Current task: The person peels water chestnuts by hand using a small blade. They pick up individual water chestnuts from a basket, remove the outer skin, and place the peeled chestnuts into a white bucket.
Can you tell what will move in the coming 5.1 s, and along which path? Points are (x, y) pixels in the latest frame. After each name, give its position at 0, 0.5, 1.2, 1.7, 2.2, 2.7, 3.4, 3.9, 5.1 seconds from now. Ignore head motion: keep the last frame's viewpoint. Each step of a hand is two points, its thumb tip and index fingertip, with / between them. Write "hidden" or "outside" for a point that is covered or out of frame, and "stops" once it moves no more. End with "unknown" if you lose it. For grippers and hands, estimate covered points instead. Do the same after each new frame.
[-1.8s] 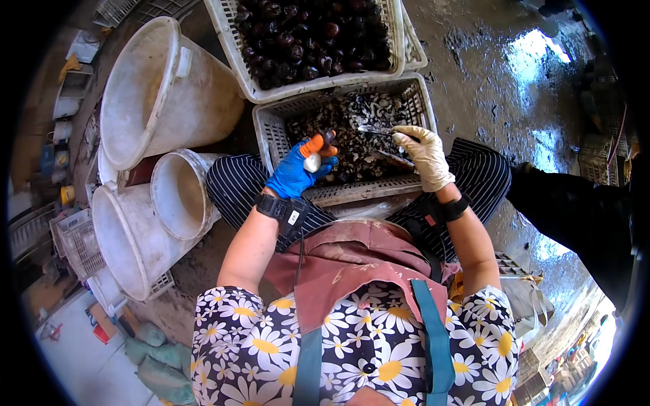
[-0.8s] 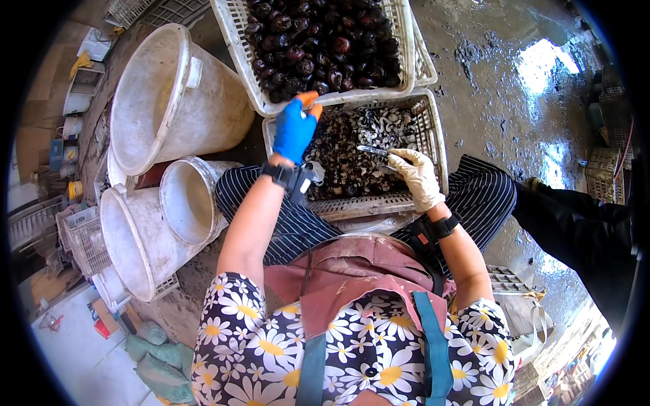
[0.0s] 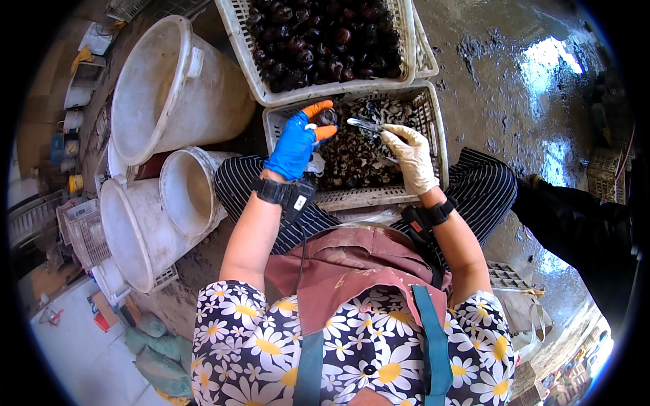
small metal peeling blade: (366, 126) (347, 164) (364, 151) (387, 149) (341, 151) (359, 158) (354, 159) (344, 170) (363, 155)
peeled white water chestnut: (311, 128) (320, 147) (333, 173) (329, 171) (325, 169) (322, 167) (324, 177) hidden (336, 186)
water chestnut: (326, 118) (346, 167) (349, 164) (360, 174) (351, 168) (333, 154) (336, 166) (345, 164) (350, 166)
left hand: (335, 130)/(333, 107) (357, 176)/(355, 157) (359, 178)/(355, 159) (367, 183)/(367, 170) (357, 179)/(350, 157) (346, 166)/(339, 144) (347, 175)/(344, 161) (356, 179)/(350, 157) (348, 172)/(353, 157)
right hand: (384, 135)/(382, 130) (364, 168)/(365, 160) (380, 159)/(381, 151) (399, 153)/(400, 150) (358, 159)/(356, 161) (378, 163)/(379, 159) (366, 162)/(370, 157) (363, 173)/(365, 164) (377, 160)/(382, 153)

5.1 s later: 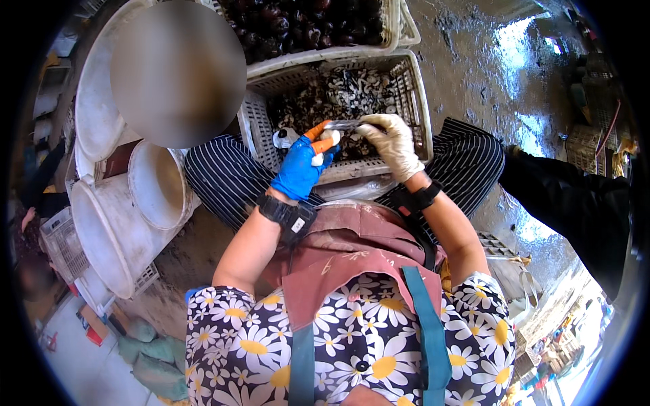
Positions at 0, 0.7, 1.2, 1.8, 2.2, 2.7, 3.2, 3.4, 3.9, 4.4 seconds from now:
small metal peeling blade: (344, 125) (337, 129) (337, 135) (333, 137) (353, 127) (347, 135) (345, 121) (335, 137) (356, 119) (341, 130)
water chestnut: (331, 137) (333, 141) (329, 141) (333, 147) (334, 145) (341, 149) (333, 132) (333, 131) (339, 138) (340, 142)
left hand: (330, 143)/(333, 128) (326, 145)/(335, 129) (324, 141)/(333, 126) (330, 146)/(337, 139) (328, 143)/(334, 136) (338, 150)/(316, 120) (323, 135)/(336, 125) (323, 136)/(330, 123) (334, 142)/(341, 129) (331, 144)/(338, 134)
right hand: (360, 130)/(364, 122) (353, 133)/(355, 126) (355, 134)/(356, 127) (352, 142)/(353, 132) (365, 132)/(367, 128) (359, 138)/(361, 132) (362, 129)/(363, 121) (354, 139)/(356, 128) (372, 127)/(376, 116) (358, 137)/(359, 128)

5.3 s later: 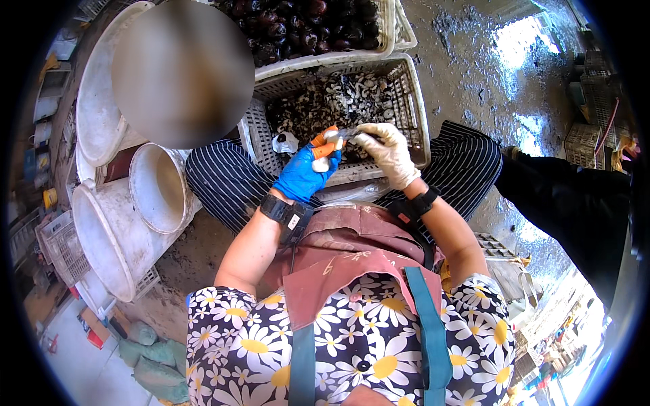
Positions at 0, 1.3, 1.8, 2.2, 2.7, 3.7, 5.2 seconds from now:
small metal peeling blade: (344, 133) (355, 129) (355, 134) (351, 131) (353, 128) (327, 126) (446, 92)
peeled white water chestnut: (320, 164) (322, 167) (317, 164) (267, 142) hidden hidden hidden
water chestnut: (334, 140) (340, 146) (333, 142) (276, 129) hidden hidden hidden
left hand: (326, 144)/(336, 128) (333, 145)/(331, 128) (327, 142)/(327, 124) (263, 123)/(270, 115) (217, 47)/(213, 38) (336, 135)/(330, 112) (383, 150)/(383, 149)
right hand: (360, 139)/(361, 131) (369, 134)/(368, 129) (369, 139)/(369, 139) (367, 135)/(365, 136) (368, 131)/(366, 131) (347, 130)/(346, 126) (447, 108)/(434, 108)

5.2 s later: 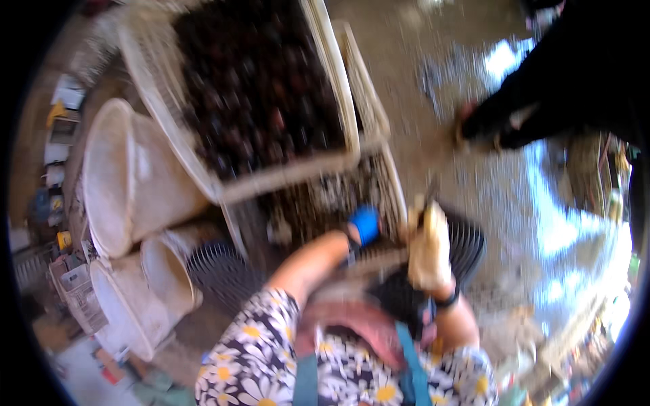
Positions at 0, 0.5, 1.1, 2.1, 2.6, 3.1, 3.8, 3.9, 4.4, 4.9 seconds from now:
small metal peeling blade: (431, 193) (432, 202) (398, 192) (320, 243) (343, 218) (346, 219) (320, 226) (314, 226) (328, 235) (329, 246)
water chestnut: hidden hidden hidden (320, 237) (315, 249) (316, 252) (316, 248) (317, 248) (298, 245) (301, 251)
left hand: (379, 226)/(378, 224) (384, 233)/(383, 227) (365, 210)/(369, 207) (336, 254)/(328, 225) (329, 265)/(321, 241) (331, 268)/(325, 245) (330, 261)/(321, 239) (330, 261)/(319, 239) (314, 255)/(306, 233) (310, 261)/(307, 238)
right hand: (430, 214)/(417, 212) (439, 210)/(425, 208) (410, 209)/(397, 210) (343, 249)/(342, 235) (361, 228)/(359, 221) (362, 228)/(362, 223) (337, 236)/(334, 233) (330, 238)/(326, 236) (347, 243)/(347, 236) (350, 247)/(353, 236)

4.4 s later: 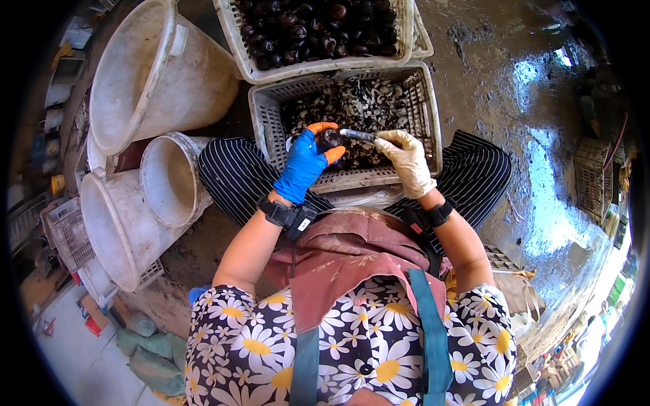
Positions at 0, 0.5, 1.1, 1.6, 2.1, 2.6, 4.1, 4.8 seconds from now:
small metal peeling blade: (359, 135) (358, 147) (351, 146) (352, 114) (368, 131) (371, 124) (362, 134) (355, 138)
water chestnut: (328, 140) (329, 149) (326, 149) (340, 140) (348, 147) (346, 146) (341, 150) (347, 151)
left hand: (343, 151)/(338, 128) (337, 160)/(336, 137) (341, 159)/(339, 146) (353, 151)/(348, 135) (359, 159)/(355, 142) (357, 157)/(354, 131) (339, 151)/(347, 137) (344, 149)/(352, 143)
right hand: (378, 143)/(377, 138) (380, 147)/(382, 139) (367, 149)/(369, 144) (369, 126)/(366, 124) (382, 140)/(383, 134) (388, 133)/(387, 129) (375, 138)/(376, 133) (372, 143)/(372, 137)

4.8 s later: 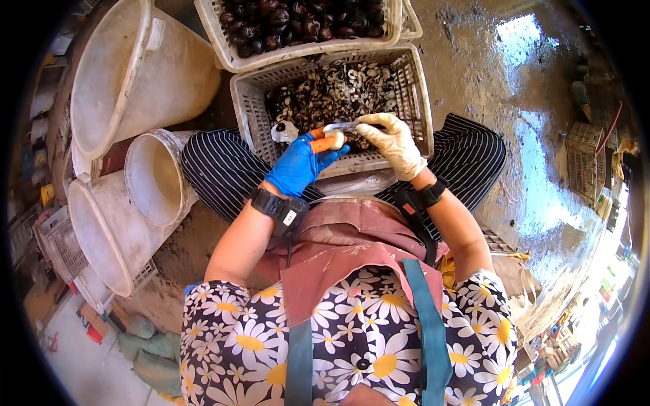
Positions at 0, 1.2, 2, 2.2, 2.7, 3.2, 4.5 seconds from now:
small metal peeling blade: (342, 126) (331, 134) (350, 119) (331, 135) (349, 123) (354, 127) (416, 96)
left hand: (331, 138)/(340, 131) (323, 133)/(333, 119) (332, 141)/(335, 130) (331, 140)/(337, 124) (329, 138)/(337, 126) (335, 143)/(342, 136) (354, 136)/(356, 128)
right hand: (360, 130)/(360, 125) (352, 138)/(356, 126) (366, 125)/(366, 120) (350, 140)/(353, 131) (366, 128)/(365, 122) (367, 133)/(366, 128) (418, 100)/(417, 95)

